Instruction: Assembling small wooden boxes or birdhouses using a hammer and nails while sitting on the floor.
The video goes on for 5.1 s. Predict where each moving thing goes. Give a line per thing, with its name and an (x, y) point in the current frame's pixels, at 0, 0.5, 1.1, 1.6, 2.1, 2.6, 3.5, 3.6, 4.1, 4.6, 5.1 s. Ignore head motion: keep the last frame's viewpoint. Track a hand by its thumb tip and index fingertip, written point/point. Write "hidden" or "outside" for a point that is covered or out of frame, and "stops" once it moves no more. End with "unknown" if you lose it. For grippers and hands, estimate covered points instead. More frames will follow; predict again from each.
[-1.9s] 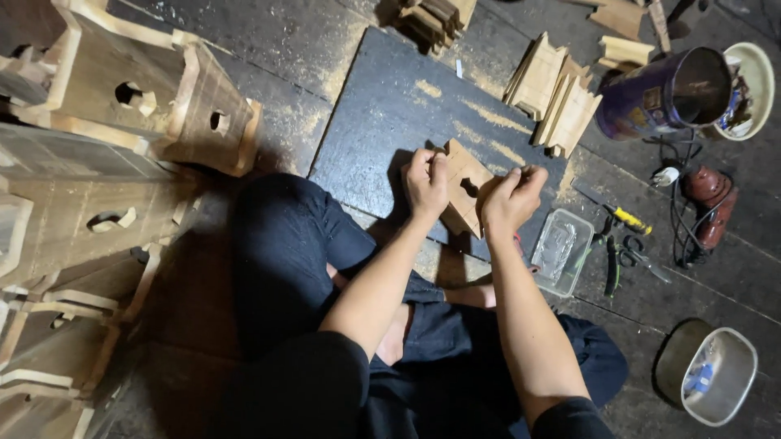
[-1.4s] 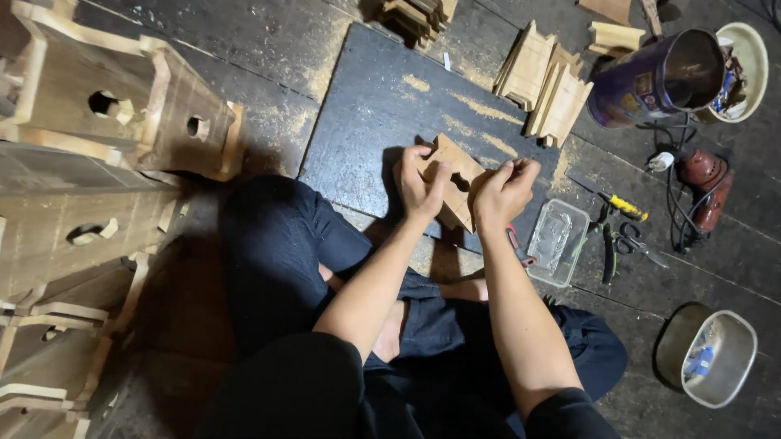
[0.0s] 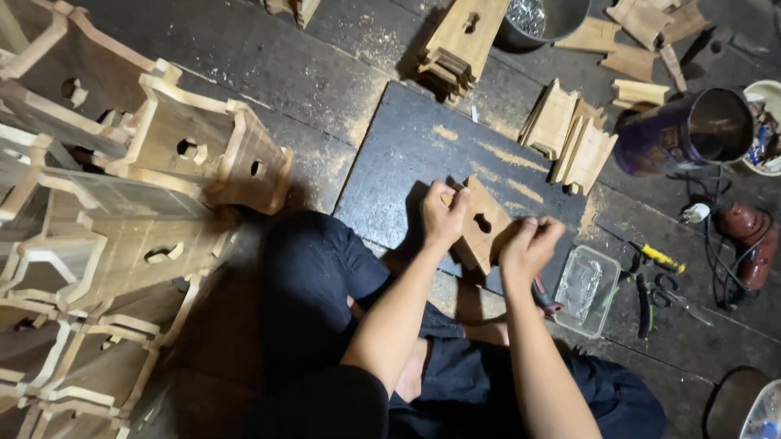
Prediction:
claw hammer with red and black handle: (541, 293) (541, 293) (541, 293) (541, 293) (541, 293) (541, 293) (541, 293) (541, 293) (541, 293) (529, 278) (570, 319)
right hand: (534, 221)/(538, 221) (529, 244)/(528, 251) (518, 247)/(523, 251) (523, 252)/(528, 252) (491, 255)/(493, 254) (483, 253)/(482, 253) (485, 263)/(492, 270) (485, 264)/(492, 269) (503, 272)/(515, 267) (523, 285)/(531, 266) (555, 323)/(568, 296)

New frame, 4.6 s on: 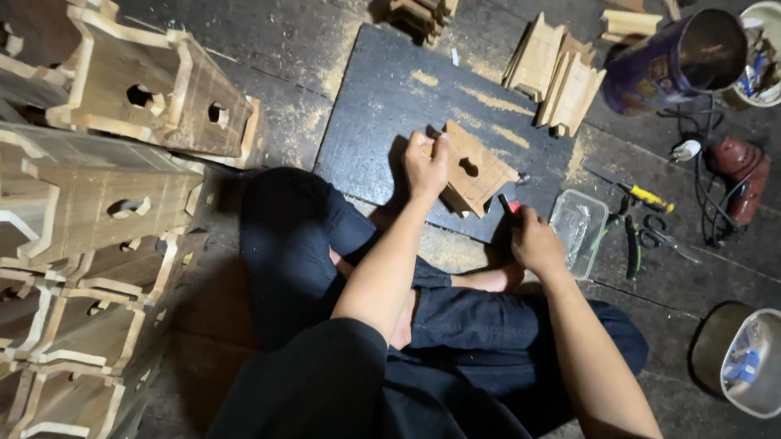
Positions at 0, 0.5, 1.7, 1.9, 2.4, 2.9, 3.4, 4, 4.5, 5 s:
small wooden box with keyhole opening: (472, 171) (474, 169) (473, 163) (472, 164) (466, 169) (466, 165) (463, 166) (458, 160) (463, 167) (468, 177)
claw hammer with red and black handle: (514, 212) (540, 219) (511, 221) (501, 224) (522, 243) (523, 232) (523, 235) (513, 224) stops
left hand: (447, 137)/(436, 145) (448, 137)/(437, 144) (449, 134)/(438, 144) (449, 133)/(438, 142) (441, 138)/(431, 147) (440, 135)/(436, 148) (438, 138)/(430, 149) (462, 203)/(471, 146) (442, 209)/(459, 151) (440, 217)/(447, 142)
right hand: (514, 232)/(523, 213) (543, 259)/(556, 231) (509, 251)/(509, 229) (497, 248)/(497, 226) (511, 262)/(516, 241) (514, 257)/(520, 233) (519, 252)/(521, 228) (527, 222)/(539, 214) (529, 242)/(535, 235) (586, 209)/(590, 209)

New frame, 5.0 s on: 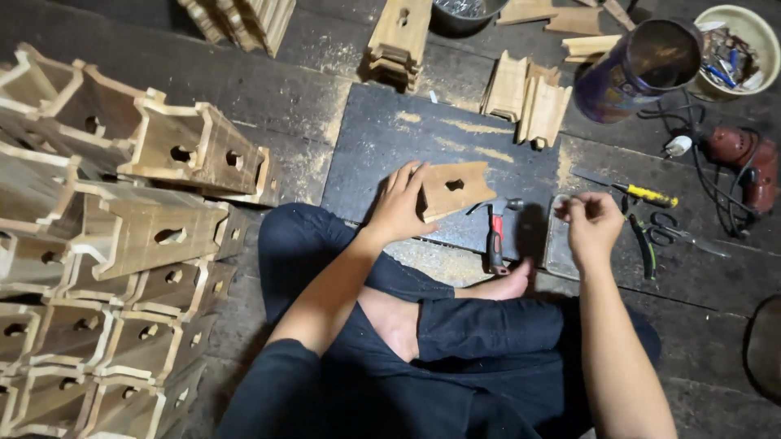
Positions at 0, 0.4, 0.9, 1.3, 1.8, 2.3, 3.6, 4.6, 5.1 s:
left hand: (435, 230)/(428, 163) (437, 229)/(421, 158) (435, 226)/(420, 162) (434, 227)/(420, 163) (436, 223)/(424, 159) (431, 229)/(437, 178) (437, 219)/(433, 174) (439, 215)/(433, 192) (438, 215)/(423, 168)
right hand: (576, 202)/(579, 201) (448, 204)/(447, 205) (447, 199)/(450, 202) (448, 201)/(450, 206) (448, 200)/(445, 206) (441, 216)/(434, 161) (443, 205)/(447, 182) (480, 271)/(500, 253) (479, 253)/(478, 245)

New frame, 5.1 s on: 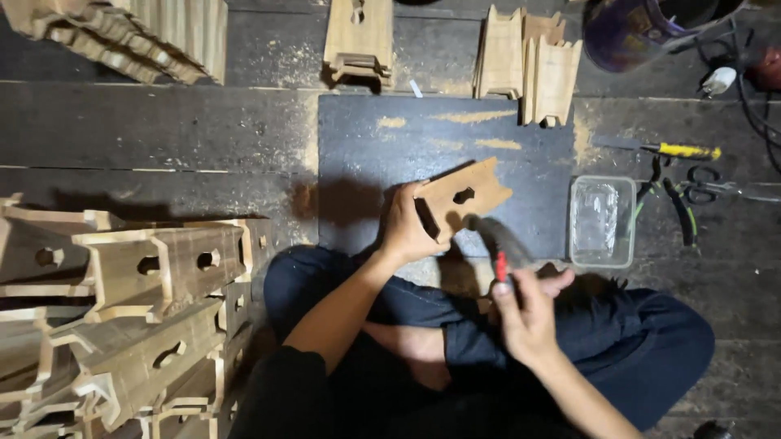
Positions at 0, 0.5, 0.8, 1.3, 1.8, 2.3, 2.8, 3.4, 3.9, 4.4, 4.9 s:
small wooden box with keyhole opening: (461, 200) (461, 200) (458, 199) (459, 201) (462, 194) (458, 193) (452, 199) (442, 215) stops
claw hammer with red and black handle: (500, 262) (513, 261) (524, 254) (515, 247) (517, 245) (514, 254) (491, 249) (506, 244) (506, 244) (506, 244) hidden
left hand: (447, 232)/(421, 183) (445, 232)/(436, 192) (446, 234)/(431, 187) (445, 242)/(420, 187) (448, 228)/(422, 178) (444, 223)/(423, 185) (435, 238)/(439, 176) (437, 254)/(425, 191) (431, 248)/(426, 188) (429, 248)/(434, 197) (431, 247)/(433, 195)
right hand: (500, 289)/(498, 277) (516, 290)/(516, 264) (525, 280)/(526, 255) (520, 275)/(516, 255) (521, 272)/(519, 257) (523, 278)/(518, 266) (502, 284)/(498, 253) (588, 218)/(591, 215) (574, 223)/(587, 204) (590, 195)/(588, 184) (465, 229)/(467, 232)

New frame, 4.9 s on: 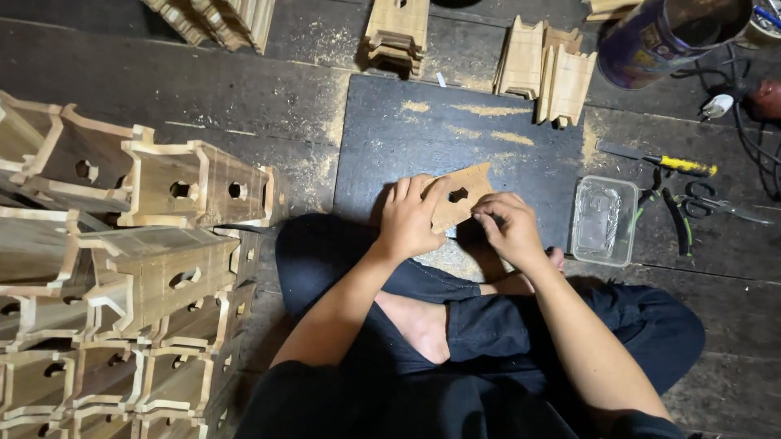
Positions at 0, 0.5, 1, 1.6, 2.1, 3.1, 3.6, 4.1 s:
claw hammer with red and black handle: hidden hidden hidden hidden hidden (527, 239) (499, 236) (533, 238)
left hand: (439, 233)/(447, 180) (440, 235)/(447, 182) (441, 236)/(449, 183) (441, 235)/(449, 183) (440, 232)/(453, 183) (456, 221)/(466, 207) (457, 221)/(457, 209) (451, 221)/(452, 197)
right hand: (474, 214)/(476, 216) (473, 213)/(476, 216) (489, 213)/(473, 210) (484, 215)/(480, 209) (475, 215)/(468, 213) (517, 265)/(526, 238) (496, 259)/(499, 233) (520, 257)/(537, 231)

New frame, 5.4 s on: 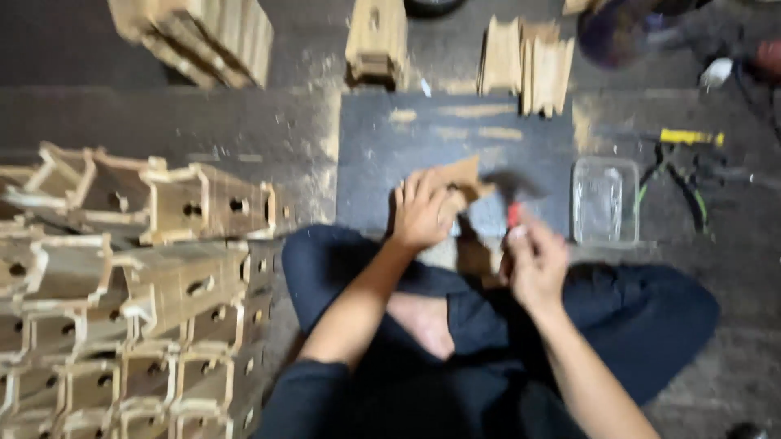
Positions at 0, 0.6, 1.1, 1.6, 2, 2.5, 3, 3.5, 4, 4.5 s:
small wooden box with keyhole opening: (447, 187) (448, 192) (451, 195) (430, 216) (427, 210) (454, 198) (462, 188) (465, 187) stops
claw hammer with red and black handle: (512, 213) (510, 226) (538, 210) (510, 230) (510, 230) (510, 230) hidden hidden hidden hidden
left hand: (451, 218)/(447, 191) (455, 221)/(454, 194) (430, 231)/(421, 176) (423, 177)/(442, 161) (442, 238)/(422, 183) (434, 232)/(435, 193) (445, 227)/(441, 190) (447, 228)/(444, 193) stops
right hand: (516, 230)/(511, 214) (511, 244)/(513, 229) (539, 226)/(542, 215) (562, 223)/(568, 208) (576, 224)/(586, 210) (601, 180)/(602, 176) (449, 214)/(448, 211) (456, 214)/(452, 215) (452, 212)/(452, 215) (445, 215)/(451, 215)

